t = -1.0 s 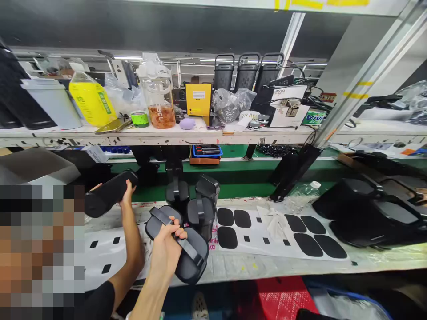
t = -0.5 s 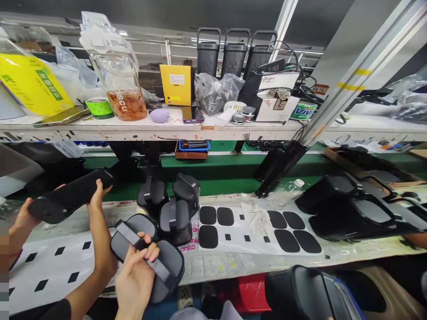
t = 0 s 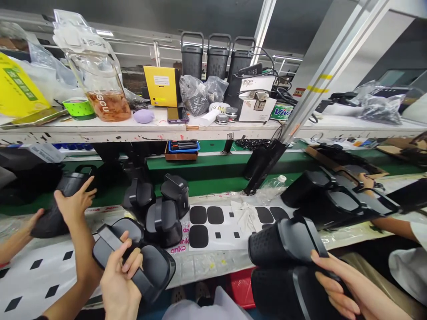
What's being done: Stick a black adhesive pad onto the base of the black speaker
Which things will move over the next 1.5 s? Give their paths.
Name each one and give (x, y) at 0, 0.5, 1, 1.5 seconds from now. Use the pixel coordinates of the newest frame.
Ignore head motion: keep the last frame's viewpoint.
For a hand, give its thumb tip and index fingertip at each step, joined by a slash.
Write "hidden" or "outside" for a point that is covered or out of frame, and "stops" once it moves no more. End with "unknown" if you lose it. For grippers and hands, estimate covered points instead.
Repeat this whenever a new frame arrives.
pair of black speakers with handles: (294, 267) (265, 229) (251, 214) (283, 240)
left hand: (129, 241)/(129, 233) (136, 240)/(126, 236) (116, 267)/(57, 267) unknown
right hand: (307, 249)/(316, 260) (273, 213)/(281, 219) (254, 198)/(257, 200) (298, 224)/(296, 224)

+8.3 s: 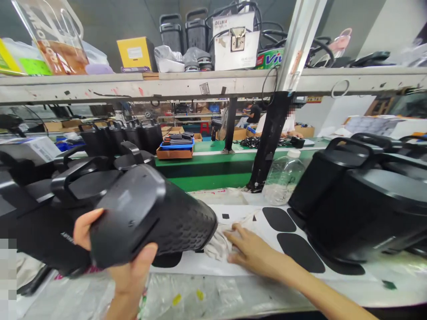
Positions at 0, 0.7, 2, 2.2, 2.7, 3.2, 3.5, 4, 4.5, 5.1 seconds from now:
black speaker: (152, 218) (212, 203) (175, 171) (175, 171) (174, 170) (173, 171) (184, 162) (221, 186) (222, 185) (214, 198)
black adhesive pad: hidden hidden (201, 218) (201, 218) (200, 218) (186, 238) (224, 207) (248, 156) (262, 157) (252, 196)
white cloth: (222, 240) (244, 195) (244, 195) (244, 195) (244, 195) (244, 195) (244, 195) hidden hidden hidden
left hand: (156, 230)/(108, 201) (208, 225)/(201, 190) (183, 166)/(160, 145) (182, 165)/(160, 145) (183, 165)/(161, 145) (182, 165)/(160, 145) (192, 171)/(169, 145) (218, 211)/(210, 159) (224, 222)/(210, 159) (210, 221)/(207, 167)
right hand: (231, 249)/(225, 234) (221, 221)/(217, 186) (208, 207)/(210, 209) (208, 205)/(209, 208) (206, 212)/(201, 204) (196, 248)/(189, 251) (233, 191)/(241, 189) (254, 153)/(262, 140) (275, 152)/(288, 155) (255, 185)/(271, 193)

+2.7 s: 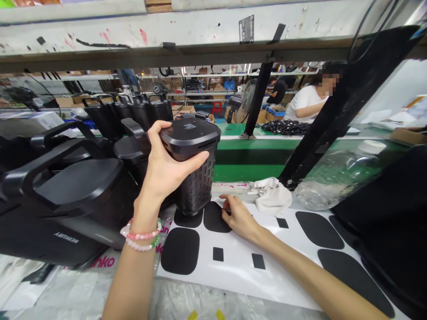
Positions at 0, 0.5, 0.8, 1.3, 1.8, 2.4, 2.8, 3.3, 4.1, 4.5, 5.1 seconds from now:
black speaker: (192, 165) (191, 166) (209, 156) (269, 199) (274, 200) (253, 214) (249, 213) stops
black adhesive pad: (217, 217) (202, 245) (288, 249) (353, 156) (402, 163) (344, 232) (299, 228) (285, 224) stops
left hand: (206, 158)/(174, 126) (203, 158)/(172, 126) (220, 169)/(187, 128) (255, 230)/(259, 156) (270, 254)/(261, 156) (243, 242)/(247, 166) (245, 243)/(248, 167) stops
right hand: (225, 211)/(219, 201) (217, 263)/(208, 267) (313, 225)/(340, 228) (392, 155)/(388, 124) outside (385, 229)/(390, 234) (330, 222)/(338, 228) (310, 216)/(323, 223) (308, 220)/(323, 224) (307, 216)/(320, 221) (307, 219)/(329, 230)

